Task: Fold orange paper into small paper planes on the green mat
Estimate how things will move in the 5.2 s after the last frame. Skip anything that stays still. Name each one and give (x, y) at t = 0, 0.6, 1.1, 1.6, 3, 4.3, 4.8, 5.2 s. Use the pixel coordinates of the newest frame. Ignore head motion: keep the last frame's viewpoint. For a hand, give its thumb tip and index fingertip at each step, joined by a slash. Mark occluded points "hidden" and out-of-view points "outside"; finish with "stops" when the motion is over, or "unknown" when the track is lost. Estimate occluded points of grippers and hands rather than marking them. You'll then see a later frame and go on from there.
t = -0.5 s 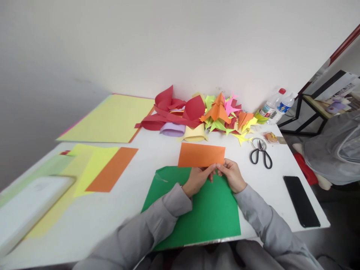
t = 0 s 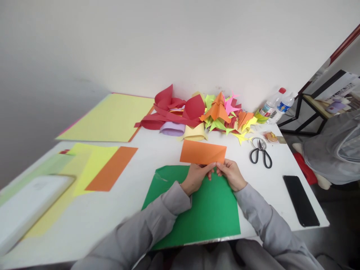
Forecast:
folded orange paper: (203, 153) (207, 155) (209, 152) (211, 149) (220, 154) (218, 155) (213, 151) (213, 150)
left hand: (216, 163)/(211, 170) (217, 163)/(211, 168) (215, 162)/(206, 166) (207, 155)/(204, 163) (216, 166)/(211, 170) (216, 166)/(211, 171) (210, 162)/(205, 167) (209, 161)/(204, 167)
right hand: (217, 163)/(218, 169) (215, 166)/(219, 171) (217, 165)/(222, 168) (223, 159)/(228, 167) (216, 164)/(220, 171) (217, 164)/(222, 170) (226, 158)/(230, 164) (228, 157)/(233, 162)

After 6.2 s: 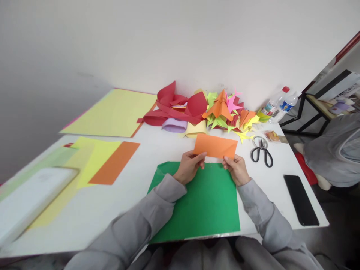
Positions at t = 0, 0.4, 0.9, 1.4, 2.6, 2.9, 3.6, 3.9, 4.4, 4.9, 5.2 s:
folded orange paper: (215, 147) (212, 148) (215, 148) (216, 148) (219, 149) (217, 148) (220, 145) (221, 145) (224, 154) (218, 152) (217, 154)
left hand: (208, 155)/(204, 160) (215, 160)/(213, 165) (206, 152)/(204, 158) (197, 147)/(198, 152) (214, 162)/(210, 168) (212, 160)/(208, 166) (209, 158)/(201, 162) (210, 159)/(201, 163) (214, 162)/(212, 167) (208, 154)/(210, 157) (207, 153)/(207, 157)
right hand: (224, 158)/(224, 161) (216, 163)/(216, 165) (217, 164)/(220, 169) (218, 164)/(221, 168) (224, 157)/(226, 163) (233, 152)/(235, 158) (238, 150)/(236, 155) (238, 151)/(234, 157) (221, 160)/(222, 164) (230, 154)/(228, 160) (230, 153)/(228, 159)

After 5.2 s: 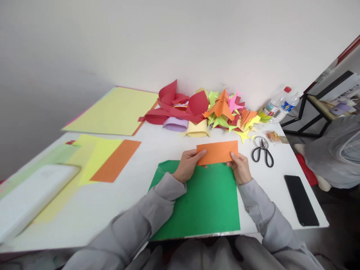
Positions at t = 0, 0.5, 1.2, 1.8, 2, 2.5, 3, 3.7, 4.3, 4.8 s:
folded orange paper: (218, 153) (216, 155) (215, 152) (214, 154) (212, 152) (208, 149) (204, 147) (210, 153) (218, 149) (221, 147)
left hand: (208, 152)/(208, 156) (207, 151)/(206, 157) (218, 161)/(217, 168) (217, 161)/(212, 170) (215, 159)/(210, 169) (212, 156)/(209, 164) (209, 154)/(206, 162) (218, 165)/(213, 172) (210, 159)/(206, 161) (207, 154)/(201, 158)
right hand: (231, 153)/(229, 158) (229, 154)/(230, 160) (229, 154)/(229, 160) (217, 164)/(220, 164) (219, 164)/(222, 161) (225, 161)/(227, 155) (229, 159)/(230, 152) (218, 166)/(221, 162) (226, 161)/(228, 154) (229, 158)/(232, 151)

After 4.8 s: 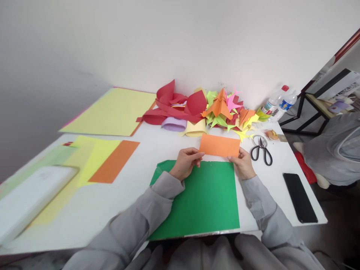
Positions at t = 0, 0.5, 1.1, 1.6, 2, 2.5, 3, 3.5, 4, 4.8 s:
folded orange paper: (220, 146) (223, 142) (210, 147) (212, 155) (217, 158) (218, 157) (218, 158) (219, 160) (219, 153) (219, 163)
left hand: (206, 154)/(200, 157) (201, 149)/(195, 155) (209, 154)/(208, 160) (208, 154)/(208, 155) (211, 159)/(214, 158) (209, 157)/(214, 156) (210, 158)/(213, 157) (210, 162)/(214, 155) (213, 161)/(214, 161) (214, 160)/(216, 160)
right hand: (228, 157)/(231, 150) (229, 155)/(232, 152) (218, 161)/(217, 161) (231, 152)/(223, 157) (222, 160)/(222, 159) stops

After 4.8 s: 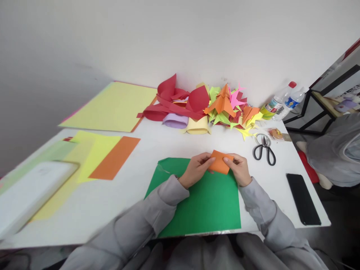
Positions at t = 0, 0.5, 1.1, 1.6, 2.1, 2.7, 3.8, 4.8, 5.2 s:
folded orange paper: (221, 162) (220, 168) (221, 175) (222, 175) (221, 170) (221, 170) (215, 167) stops
left hand: (217, 159)/(218, 159) (218, 162)/(218, 166) (220, 168)/(217, 174) (220, 168)/(217, 175) (218, 163)/(217, 165) stops

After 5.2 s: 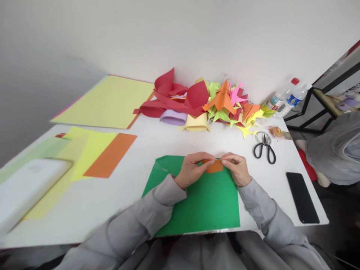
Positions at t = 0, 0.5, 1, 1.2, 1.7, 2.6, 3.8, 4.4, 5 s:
folded orange paper: (215, 167) (215, 169) (217, 168) (217, 168) (216, 169) (217, 164) (222, 160) (223, 158) (215, 166)
left hand: (215, 162)/(216, 163) (217, 164)/(217, 165) (215, 161)/(212, 161) (214, 159)/(212, 160) (219, 164)/(217, 165) (215, 155)/(207, 166) (216, 159)/(206, 168) (216, 160)/(206, 167) (216, 157)/(211, 164)
right hand: (221, 162)/(222, 160) (219, 166)/(221, 165) (222, 162)/(224, 163) (223, 161)/(225, 163) (222, 160)/(224, 162) (225, 156)/(227, 160) (229, 153)/(232, 155) (232, 151)/(234, 154) (222, 158)/(225, 162)

